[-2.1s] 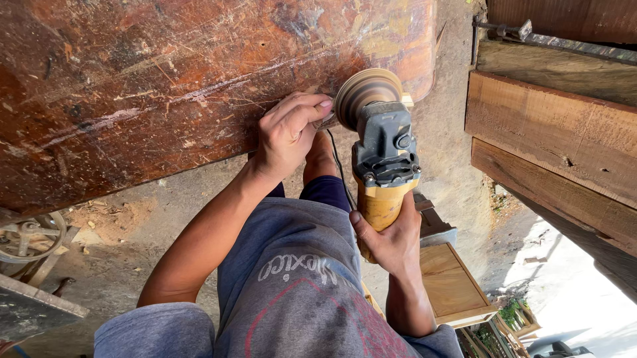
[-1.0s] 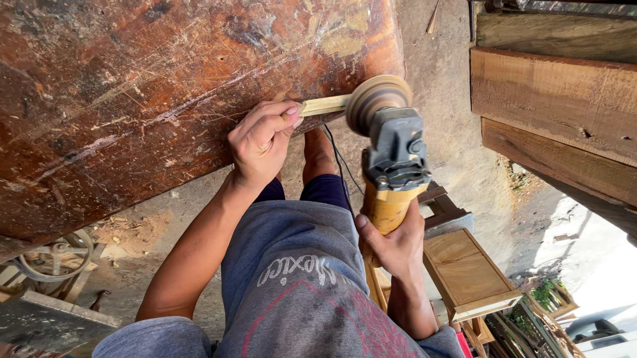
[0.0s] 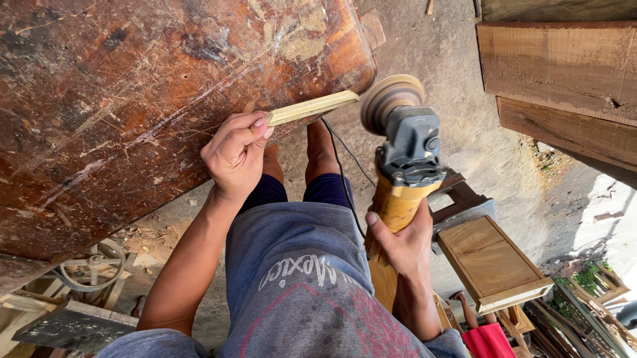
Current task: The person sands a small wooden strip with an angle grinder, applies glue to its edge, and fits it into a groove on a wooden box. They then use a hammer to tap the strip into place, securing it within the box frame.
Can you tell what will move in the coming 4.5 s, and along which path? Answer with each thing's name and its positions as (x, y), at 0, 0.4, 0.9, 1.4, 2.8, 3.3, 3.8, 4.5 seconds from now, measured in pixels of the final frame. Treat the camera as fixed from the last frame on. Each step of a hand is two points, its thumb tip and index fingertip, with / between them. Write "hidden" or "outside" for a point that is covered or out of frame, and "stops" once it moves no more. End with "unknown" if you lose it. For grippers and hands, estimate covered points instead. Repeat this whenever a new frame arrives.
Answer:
small wooden strip: (313, 106) (294, 109) (296, 98) (297, 96) (314, 93) (309, 93) (306, 96) (300, 96)
yellow angle grinder: (407, 169) (349, 180) (406, 168) (419, 168) (344, 182) (363, 170) (351, 174) (351, 174)
left hand: (272, 124)/(262, 126) (268, 124)/(257, 125) (255, 121)/(245, 125) (261, 118)/(246, 116) (274, 114)/(267, 99) (270, 115)/(262, 100) (274, 113)/(267, 99) (266, 116)/(258, 102)
right hand: (370, 216)/(393, 192) (333, 227)/(361, 188) (371, 214)/(396, 187) (380, 214)/(404, 190) (329, 228)/(355, 198) (340, 218)/(367, 186) (334, 221)/(362, 187) (335, 220)/(361, 186)

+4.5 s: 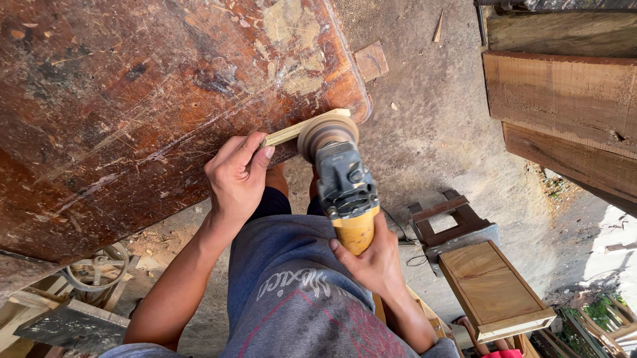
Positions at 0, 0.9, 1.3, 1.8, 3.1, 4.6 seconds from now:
small wooden strip: (301, 127) (301, 129) (298, 130) (306, 125) (301, 117) (306, 111)
yellow angle grinder: (348, 197) (374, 195) (367, 194) (381, 197) (341, 194) (330, 191)
left hand: (270, 144)/(262, 132) (268, 148)/(260, 135) (262, 148)/(256, 136) (266, 144)/(262, 127) (263, 137)/(260, 123) (262, 134)/(261, 119)
right hand: (334, 242)/(358, 209) (347, 237)/(374, 208) (343, 237)/(368, 213) (346, 238)/(370, 218) (320, 240)/(346, 209) (316, 237)/(340, 204)

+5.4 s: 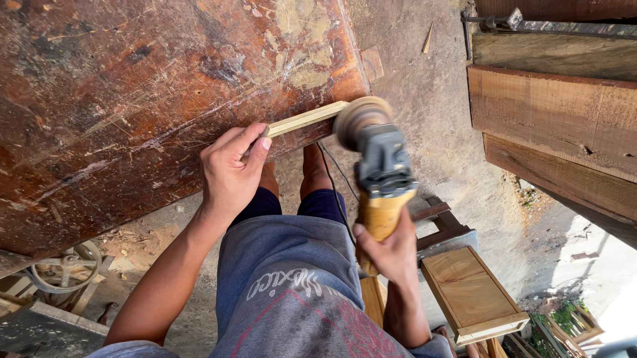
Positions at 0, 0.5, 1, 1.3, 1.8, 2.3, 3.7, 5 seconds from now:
small wooden strip: (307, 118) (305, 98) (293, 85) (287, 54) (312, 54) (309, 66) (323, 65) (316, 68)
yellow angle grinder: (384, 181) (444, 178) (436, 162) (421, 154) (386, 155) (357, 156) (361, 154) (397, 142)
left hand: (266, 138)/(263, 123) (257, 98)/(280, 84) (283, 50)/(286, 50) (260, 63)/(266, 58) (289, 57)/(295, 47) (285, 68)/(296, 59) (297, 65)/(310, 56) (291, 69)/(304, 57)
right hand: (357, 228)/(377, 203) (405, 218)/(421, 197) (401, 207)/(414, 187) (388, 197)/(406, 174) (356, 196)/(377, 172) (338, 191)/(360, 166) (338, 188)/(360, 165) (361, 182)/(377, 161)

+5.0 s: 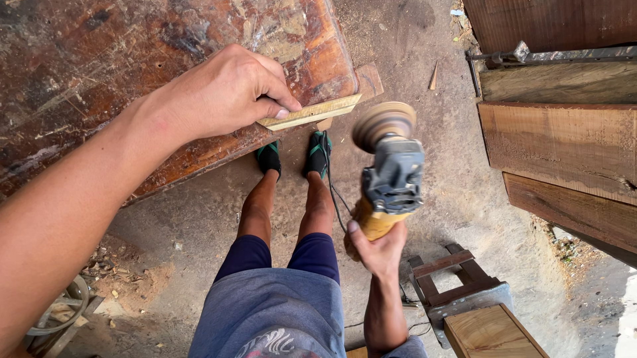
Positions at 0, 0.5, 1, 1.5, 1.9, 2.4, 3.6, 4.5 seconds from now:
small wooden strip: (311, 113) (309, 89) (297, 47) (279, 43) (291, 97) stops
yellow angle grinder: (390, 187) (384, 185) (409, 186) (412, 182) (423, 188) (414, 222) outside outside
left hand: (283, 115)/(298, 105) (283, 89)/(294, 76) (253, 69)/(262, 40) (237, 68)/(246, 35) (350, 270)/(371, 259) (343, 293)/(362, 292) outside outside
right hand: (350, 224)/(369, 203) (346, 220)/(360, 201) (362, 214)/(385, 190) (365, 212)/(390, 190) (394, 210)/(395, 194) (387, 238)/(386, 222) (410, 100)/(429, 78) (450, 156)/(453, 155)

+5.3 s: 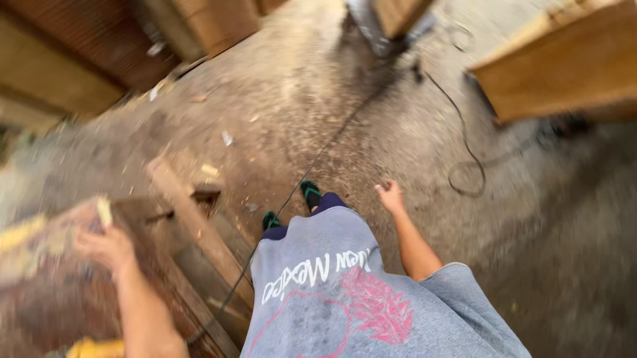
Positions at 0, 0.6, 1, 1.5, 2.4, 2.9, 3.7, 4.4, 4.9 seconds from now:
small wooden strip: (104, 213) (269, 166) (414, 192) (496, 168) (559, 123) (580, 83) (570, 66) (576, 63) (577, 62)
left hand: (108, 222)/(75, 222) (269, 151)/(261, 146) (409, 173)/(409, 170) (480, 161)/(481, 152) (531, 116)/(529, 115) (557, 89)/(554, 85) (553, 71)/(551, 68) (553, 71)/(562, 52) (553, 68)/(565, 52)
right hand: (369, 176)/(386, 169) (421, 269)/(434, 278) (452, 209)/(451, 199) (511, 181)/(507, 170) (578, 134)/(583, 125) (602, 89)/(607, 78) (593, 70)/(596, 60) (595, 71)/(607, 47) (596, 69)/(607, 49)

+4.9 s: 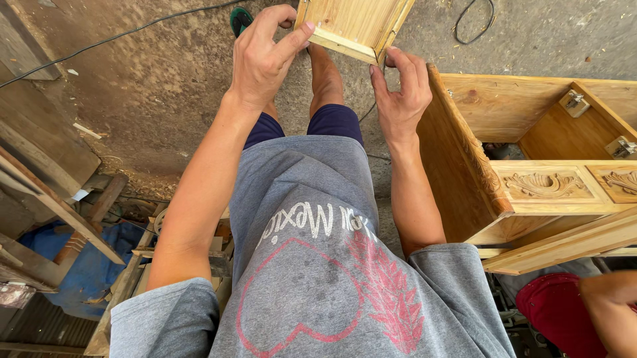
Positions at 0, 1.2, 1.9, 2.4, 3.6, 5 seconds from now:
small wooden strip: (342, 46) (343, 50) (346, 52) (349, 49) (346, 55) (375, 14)
left hand: (304, 37)/(314, 23) (302, 48)/(309, 23) (308, 59)/(308, 44) (309, 66)/(305, 52) (304, 65)/(305, 51) outside
right hand: (375, 68)/(393, 48) (366, 74)/(390, 45) (371, 90)/(383, 75) (374, 89)/(383, 72) (372, 89)/(386, 70) (400, 125)/(420, 110)

